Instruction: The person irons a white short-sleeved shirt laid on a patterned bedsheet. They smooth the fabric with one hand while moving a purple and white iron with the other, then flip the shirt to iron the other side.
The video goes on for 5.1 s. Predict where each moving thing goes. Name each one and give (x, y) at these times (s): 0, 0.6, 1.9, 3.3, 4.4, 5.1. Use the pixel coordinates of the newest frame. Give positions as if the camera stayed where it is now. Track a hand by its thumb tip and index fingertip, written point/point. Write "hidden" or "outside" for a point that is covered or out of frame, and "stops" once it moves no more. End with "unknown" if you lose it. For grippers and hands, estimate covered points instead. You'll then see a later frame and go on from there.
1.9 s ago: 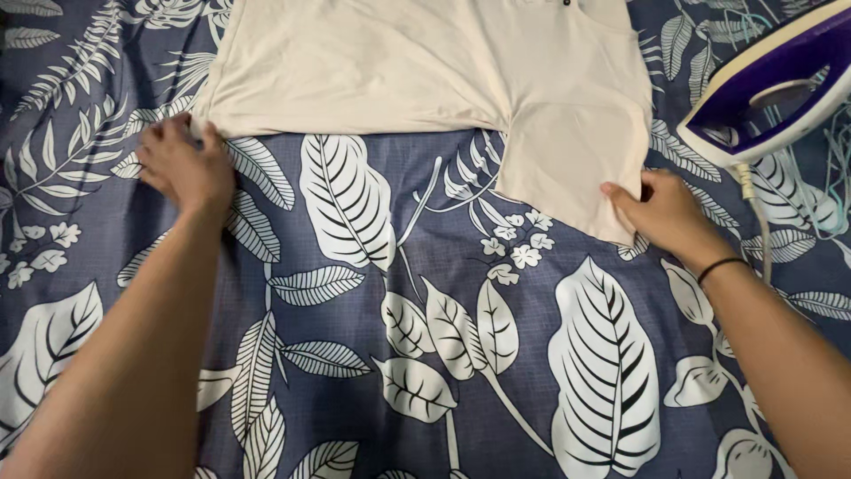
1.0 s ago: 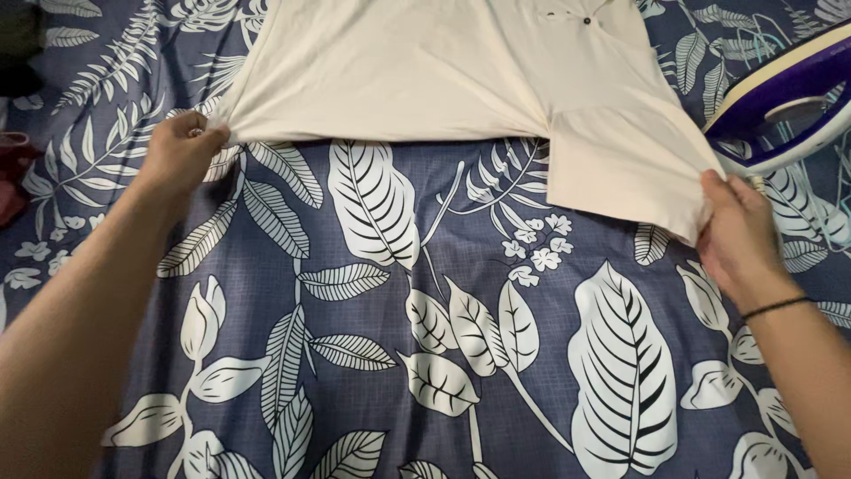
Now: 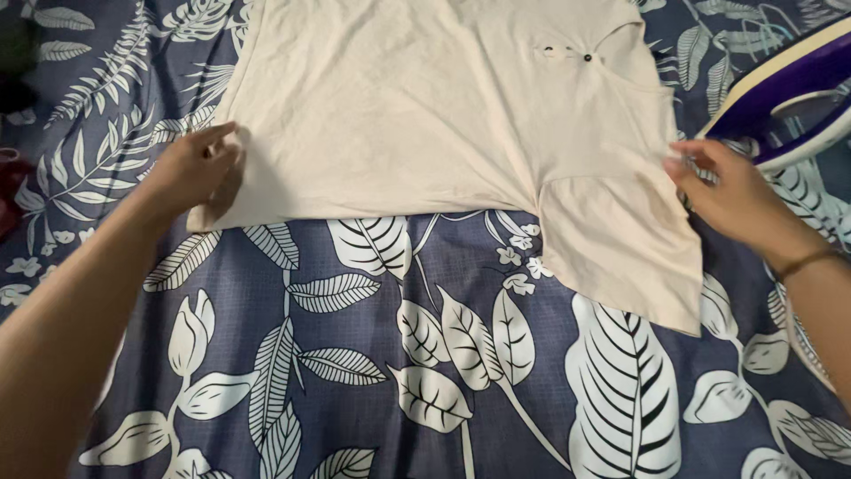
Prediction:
purple and white iron: (785, 104) (785, 104) (785, 104) (770, 90) (637, 150) (628, 219)
left hand: (233, 153)/(233, 128) (230, 119)/(236, 111) (550, 200)/(555, 163) (546, 189)/(538, 145) (541, 192)/(522, 143) (538, 190)/(531, 142)
right hand: (665, 168)/(673, 151) (643, 140)/(653, 123) (640, 209)/(670, 170) (774, 93)/(799, 75) (611, 115)/(657, 118) (592, 183)/(633, 200)

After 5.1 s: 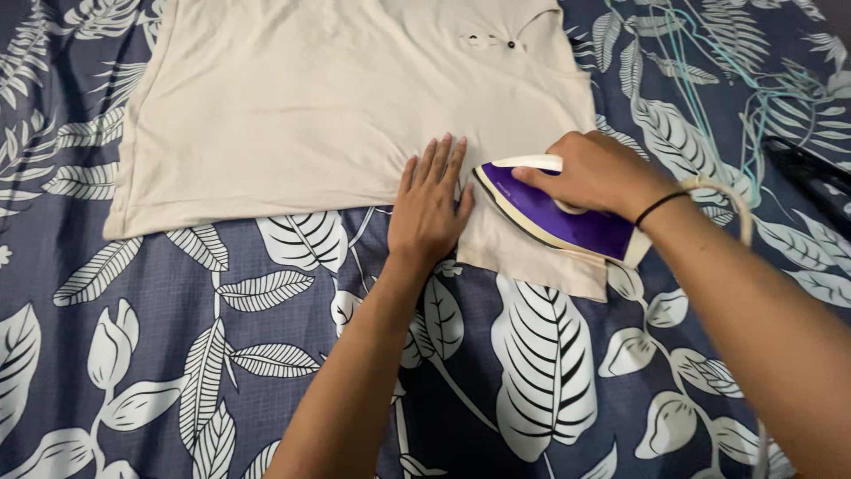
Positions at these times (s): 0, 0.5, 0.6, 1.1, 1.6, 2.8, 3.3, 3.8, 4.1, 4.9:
purple and white iron: (558, 208) (556, 193) (556, 187) (593, 147) (561, 170) (475, 161) (541, 169) (550, 175) (499, 181) (451, 146)
left hand: (470, 186)/(459, 139) (470, 188)/(466, 145) (470, 188)/(464, 146) (469, 190)/(459, 147) (470, 189)/(456, 134) (400, 204)/(411, 177) (151, 205)/(177, 153) (48, 217)/(77, 156) (251, 173)/(259, 128) (353, 191)/(340, 147)
right hand: (518, 176)/(559, 190) (520, 159)/(569, 156) (525, 149)/(573, 149) (561, 110)/(607, 114) (525, 147)/(570, 161) (435, 143)/(477, 136) (505, 148)/(553, 153) (511, 154)/(548, 152) (463, 163)/(499, 152) (411, 115)/(462, 123)

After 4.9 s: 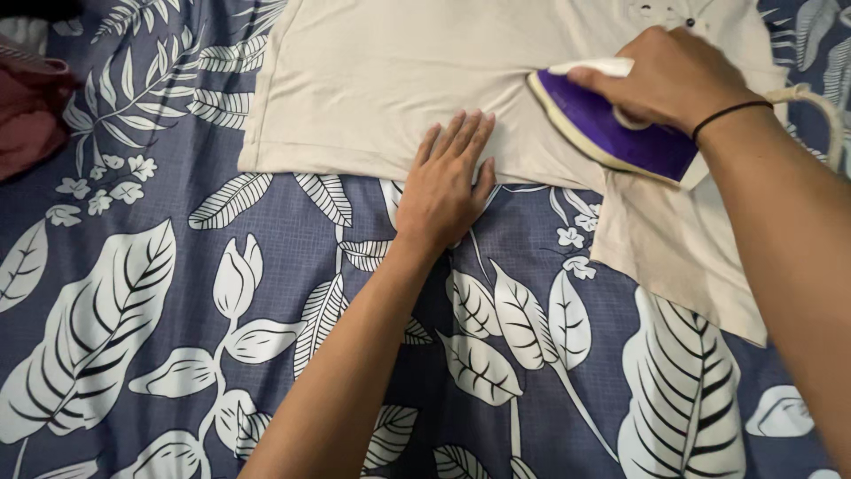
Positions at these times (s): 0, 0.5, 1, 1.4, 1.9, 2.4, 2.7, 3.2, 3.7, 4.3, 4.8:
purple and white iron: (617, 125) (576, 183) (564, 144) (575, 110) (562, 172) (551, 147) (553, 113) (565, 138) (584, 152) (453, 149) (465, 143)
left hand: (491, 163)/(487, 111) (474, 161)/(476, 105) (469, 173)/(477, 111) (470, 175)/(479, 115) (470, 169)/(466, 99) (469, 172)/(460, 105) (469, 171)/(463, 115) (465, 163)/(452, 101) (287, 128)/(253, 69) (248, 127)/(229, 79) (237, 168)/(233, 118)
right hand: (574, 82)/(632, 99) (523, 158)/(572, 140) (520, 111)/(583, 98) (535, 65)/(595, 70) (506, 150)/(551, 131) (505, 112)/(567, 97) (513, 69)/(575, 61) (517, 102)/(560, 107) (536, 117)/(573, 118) (399, 128)/(449, 132) (411, 130)/(459, 113)

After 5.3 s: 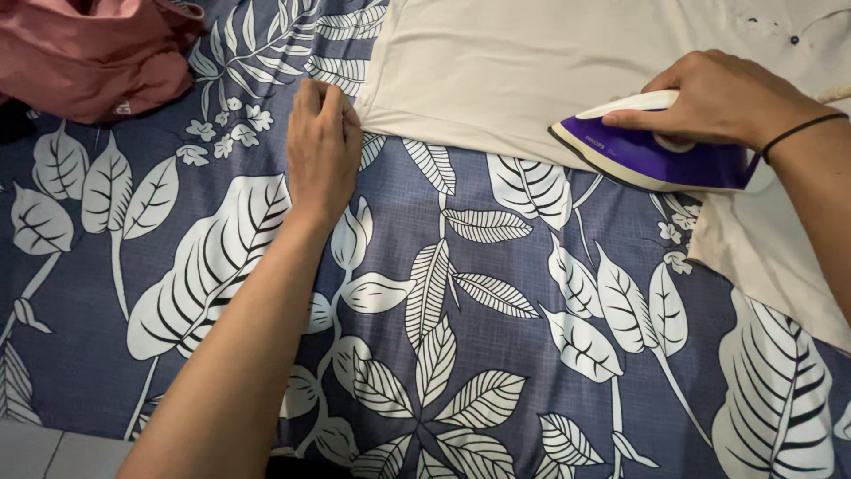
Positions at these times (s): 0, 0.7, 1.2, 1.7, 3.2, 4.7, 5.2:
purple and white iron: (658, 149) (556, 150) (452, 151) (420, 122) (455, 125) (429, 107) (506, 79)
left hand: (348, 116)/(344, 111) (345, 129)/(341, 122) (345, 133)/(341, 126) (349, 144)/(338, 115) (373, 144)/(371, 99) stops
right hand: (617, 125)/(649, 112) (508, 126)/(551, 131) (401, 138)/(442, 108) (371, 92)/(427, 77) (414, 109)/(458, 79) (392, 79)/(440, 61) (467, 48)/(520, 37)

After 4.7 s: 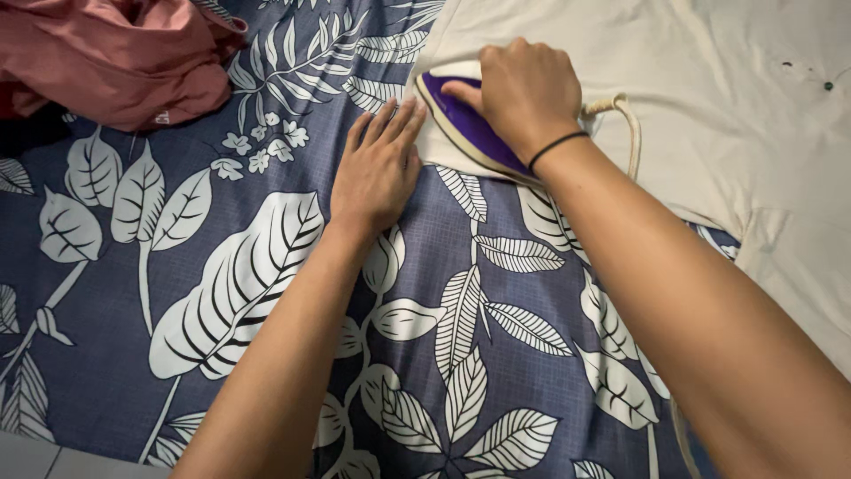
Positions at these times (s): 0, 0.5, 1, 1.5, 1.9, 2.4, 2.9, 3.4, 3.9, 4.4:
purple and white iron: (479, 122) (560, 100) (595, 145) (528, 154) (665, 177) (668, 204) (646, 160) (667, 163) (660, 194) (650, 145)
left hand: (414, 152)/(420, 102) (413, 151)/(422, 103) (416, 147)/(423, 99) (417, 144)/(423, 98) (416, 141)/(424, 95) (533, 148)/(551, 97) (565, 161)/(566, 107) (560, 157)/(570, 101) (562, 158)/(567, 101) (564, 161)/(567, 107)
right hand: (445, 92)/(495, 77) (524, 66)/(580, 59) (545, 123)/(595, 132) (478, 133)/(533, 112) (612, 147)/(655, 143) (627, 175)/(668, 164) (616, 126)/(674, 119) (620, 123)/(678, 131) (617, 171)/(665, 154) (619, 112)/(675, 103)

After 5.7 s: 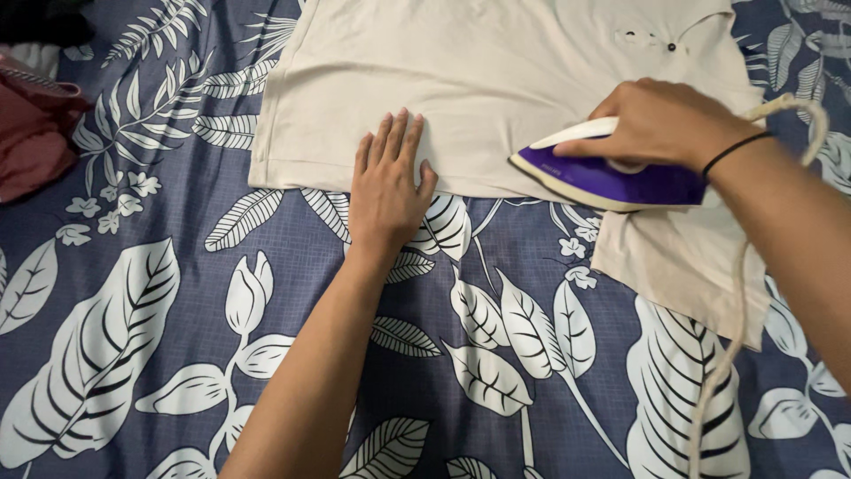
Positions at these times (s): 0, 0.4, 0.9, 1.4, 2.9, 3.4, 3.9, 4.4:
purple and white iron: (612, 170) (586, 160) (592, 122) (568, 174) (492, 139) (648, 132) (725, 137) (738, 199)
left hand: (425, 166)/(414, 114) (427, 166)/(416, 117) (428, 166)/(418, 117) (427, 165)/(416, 117) (429, 171)/(407, 105) (426, 166)/(415, 115) (427, 165)/(417, 115) (436, 167)/(436, 122)
right hand: (568, 153)/(605, 140) (548, 144)/(596, 122) (551, 94)/(601, 86) (526, 165)/(563, 142) (444, 120)/(484, 99) (603, 111)/(653, 107) (697, 115)/(714, 102) (687, 168)/(731, 180)

